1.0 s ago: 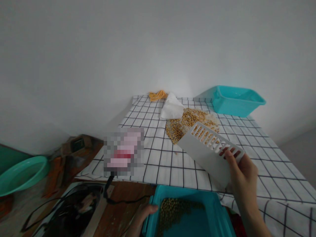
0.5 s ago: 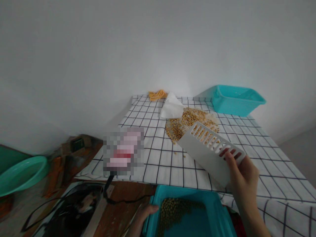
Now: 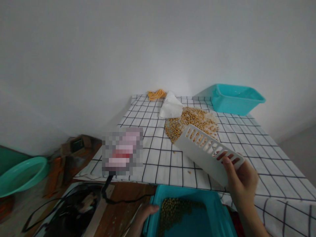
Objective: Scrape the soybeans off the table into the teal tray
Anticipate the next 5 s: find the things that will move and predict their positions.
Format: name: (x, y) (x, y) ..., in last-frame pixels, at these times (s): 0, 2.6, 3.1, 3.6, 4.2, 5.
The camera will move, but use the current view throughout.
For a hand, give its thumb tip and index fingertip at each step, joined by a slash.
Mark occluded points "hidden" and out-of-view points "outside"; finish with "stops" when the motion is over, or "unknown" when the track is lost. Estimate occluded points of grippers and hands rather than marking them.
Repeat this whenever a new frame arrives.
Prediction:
white slotted plastic scraper: (209, 154) (204, 169) (203, 150) (209, 149) (208, 149) (206, 150)
right hand: (223, 159)/(220, 160) (224, 164)/(223, 172) (219, 151)/(216, 153) (224, 150)/(221, 151) (223, 152)/(221, 156) (221, 155)/(218, 158)

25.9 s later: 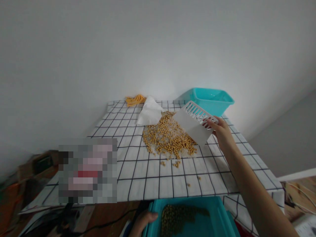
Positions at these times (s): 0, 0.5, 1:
white slotted plastic scraper: (195, 122) (191, 124) (188, 126)

